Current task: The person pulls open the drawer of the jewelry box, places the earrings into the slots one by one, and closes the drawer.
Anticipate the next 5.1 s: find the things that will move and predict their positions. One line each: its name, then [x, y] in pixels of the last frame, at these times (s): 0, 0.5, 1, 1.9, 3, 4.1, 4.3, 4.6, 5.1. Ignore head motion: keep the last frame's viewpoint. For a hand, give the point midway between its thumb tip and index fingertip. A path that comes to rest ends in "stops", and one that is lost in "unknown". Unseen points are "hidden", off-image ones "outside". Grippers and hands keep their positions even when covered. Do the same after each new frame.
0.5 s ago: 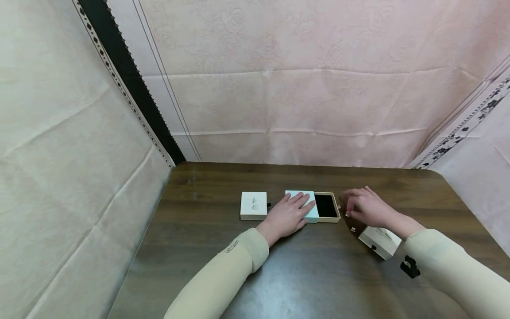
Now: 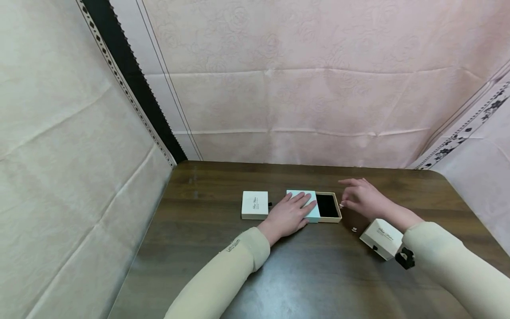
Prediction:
small silver earring: [342, 206] [333, 203] [326, 203] stops
right hand: [342, 205] [333, 202] [327, 202] [324, 202] [325, 200] [332, 200] [337, 201] [344, 206] [351, 217]

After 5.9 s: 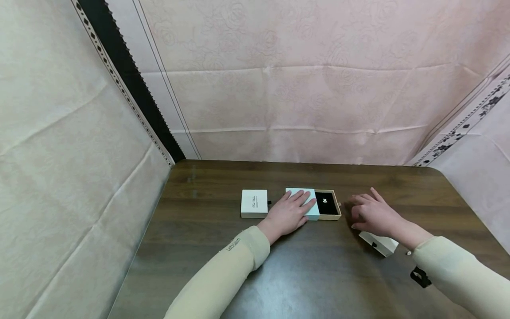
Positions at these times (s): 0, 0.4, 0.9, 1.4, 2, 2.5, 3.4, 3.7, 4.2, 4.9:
small silver earring: [352, 227] [352, 227] [352, 225] [353, 223] [348, 210] [333, 207] [326, 207] stops
right hand: [353, 226] [353, 228] [354, 226] [354, 222] [348, 209] [334, 206] [326, 206] [326, 206] [326, 207] [329, 201]

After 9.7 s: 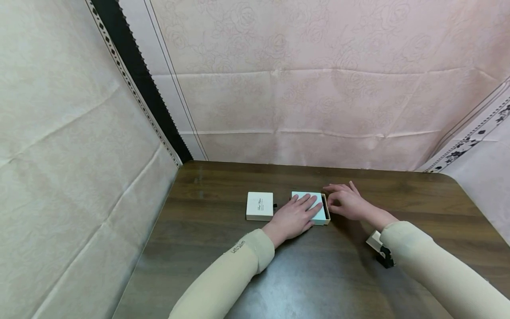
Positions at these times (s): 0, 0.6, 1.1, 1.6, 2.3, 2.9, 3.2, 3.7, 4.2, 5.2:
white jewelry box with black pull tab: [375, 241] [375, 241] [375, 241] [375, 241] [375, 241] [375, 241] [375, 241] [405, 244] [403, 242] [388, 232]
right hand: [328, 210] [324, 209] [326, 209] [336, 210] [362, 216] [378, 227] [381, 233] [382, 241] [378, 240] [365, 230]

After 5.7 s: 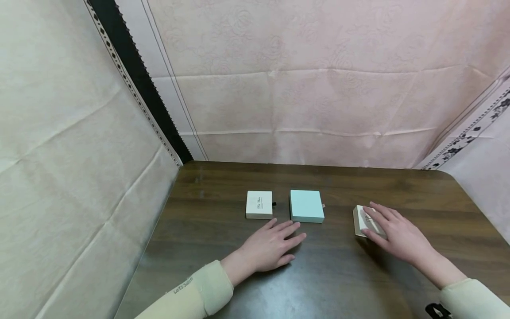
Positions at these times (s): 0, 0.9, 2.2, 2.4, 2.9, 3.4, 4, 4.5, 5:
white jewelry box with black pull tab: [371, 222] [367, 220] [361, 216] [361, 216] [358, 215] [355, 212] stops
right hand: [362, 221] [355, 221] [363, 225] [359, 223] [357, 220] [356, 217] [355, 216] [368, 212] [375, 212]

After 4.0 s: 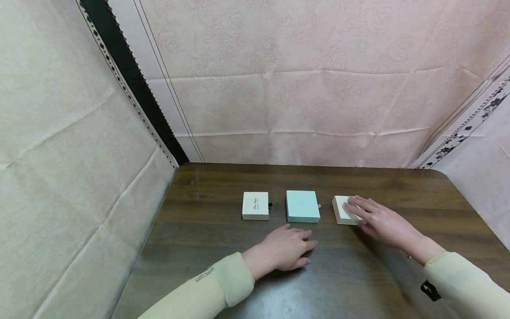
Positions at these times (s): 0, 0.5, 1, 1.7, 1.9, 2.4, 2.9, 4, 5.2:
left hand: [312, 253] [338, 237] [350, 225] [358, 221] unknown
right hand: [350, 215] [363, 211] [370, 211] [374, 213] [374, 213] [371, 212] [368, 211] stops

